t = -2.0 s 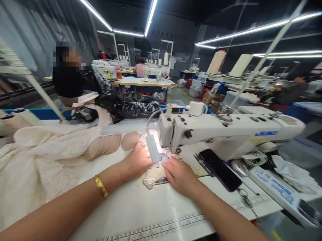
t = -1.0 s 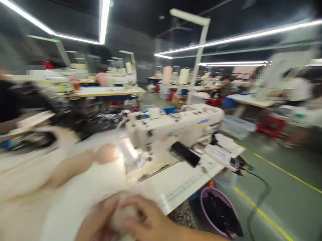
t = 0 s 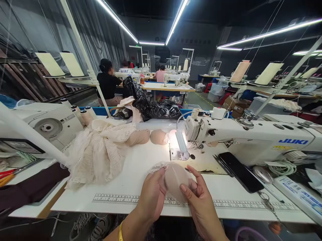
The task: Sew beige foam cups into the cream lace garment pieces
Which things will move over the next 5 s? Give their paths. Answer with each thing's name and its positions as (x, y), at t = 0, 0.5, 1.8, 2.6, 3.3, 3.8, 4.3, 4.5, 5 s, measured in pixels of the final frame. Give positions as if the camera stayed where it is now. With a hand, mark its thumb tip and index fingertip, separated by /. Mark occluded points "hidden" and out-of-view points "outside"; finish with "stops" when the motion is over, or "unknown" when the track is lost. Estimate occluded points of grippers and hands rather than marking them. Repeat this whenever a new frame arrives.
cream lace piece with beige foam cup: (175, 181) (179, 178) (188, 176) (188, 176) (184, 169) (183, 163) (183, 161) (183, 160) (180, 154)
left hand: (168, 166)/(172, 168) (177, 166)/(180, 165) (177, 170)/(179, 175) (173, 168)/(176, 172) unknown
right hand: (182, 184)/(187, 167) (184, 182)/(190, 166) (192, 158)/(187, 162) (194, 159)/(185, 160) (194, 160)/(193, 168) (197, 157)/(190, 157) (195, 152)/(191, 153) (195, 153)/(191, 154) (191, 157)/(188, 161)

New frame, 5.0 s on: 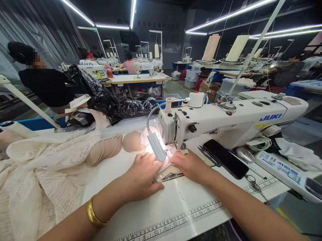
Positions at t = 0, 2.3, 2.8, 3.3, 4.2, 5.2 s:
cream lace piece with beige foam cup: (162, 161) (159, 155) (159, 154) (156, 149) (154, 147) (145, 141)
right hand: (176, 160)/(172, 166) (177, 153)/(175, 153) (179, 155)/(176, 155) (176, 161)/(172, 163) (174, 162)/(172, 164) (173, 161)/(169, 162)

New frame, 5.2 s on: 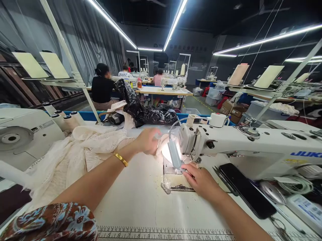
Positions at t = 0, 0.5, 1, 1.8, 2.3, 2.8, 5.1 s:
cream lace piece with beige foam cup: (163, 146) (161, 136) (148, 156) (162, 165) (161, 159) (165, 157) hidden
left hand: (158, 138)/(160, 137) (153, 127)/(154, 128) (142, 168)/(138, 172) (175, 171)/(179, 175) (176, 168)/(176, 172) (164, 169)/(166, 172) (83, 141)/(79, 139)

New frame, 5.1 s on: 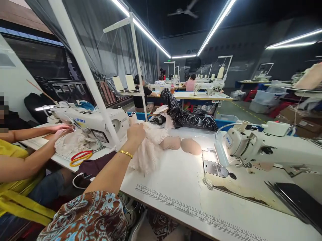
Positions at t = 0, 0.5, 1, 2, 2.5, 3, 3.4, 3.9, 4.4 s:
sheer cream lace piece: (146, 146) hidden hidden (195, 178) (195, 177) (205, 178) (213, 190) (213, 187) (211, 186)
cream lace panel: (143, 161) hidden hidden (171, 184) (177, 184) (170, 162) stops
black thread snips: (278, 195) (278, 195) (270, 186) (212, 188) (212, 190) (226, 183) (275, 195) stops

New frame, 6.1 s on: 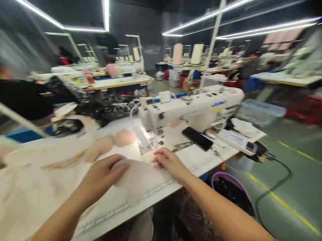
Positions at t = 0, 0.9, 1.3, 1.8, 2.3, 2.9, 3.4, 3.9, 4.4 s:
sheer cream lace piece: (138, 177) (134, 168) (142, 159) (146, 157) (146, 157) (144, 153) (147, 154) (144, 156) (139, 182)
left hand: (130, 164)/(127, 166) (129, 169)/(122, 172) (132, 167)/(136, 171) (143, 156)/(141, 163) (143, 155)/(144, 161) (146, 151)/(149, 153) (147, 149)/(147, 153) (144, 169)/(147, 165) (130, 166)/(136, 167)
right hand: (148, 154)/(151, 156) (146, 163)/(137, 161) (149, 156)/(151, 163) (156, 153)/(152, 159) (157, 154)/(151, 160) (157, 151)/(154, 154) (158, 150)/(155, 154) (145, 154)/(147, 150) (148, 182)/(150, 166)

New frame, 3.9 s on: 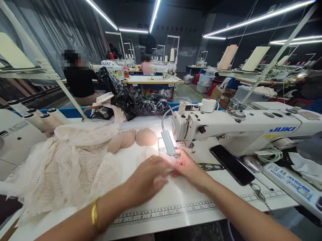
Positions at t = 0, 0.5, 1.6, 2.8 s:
sheer cream lace piece: (169, 164) (163, 195) (166, 193) (176, 186)
left hand: (168, 180)/(171, 176) (156, 173)/(159, 173) (165, 179)/(170, 174) (160, 174)/(171, 183)
right hand: (170, 161)/(172, 157) (174, 202)/(174, 179) (178, 193)/(175, 180) (182, 161)/(174, 164)

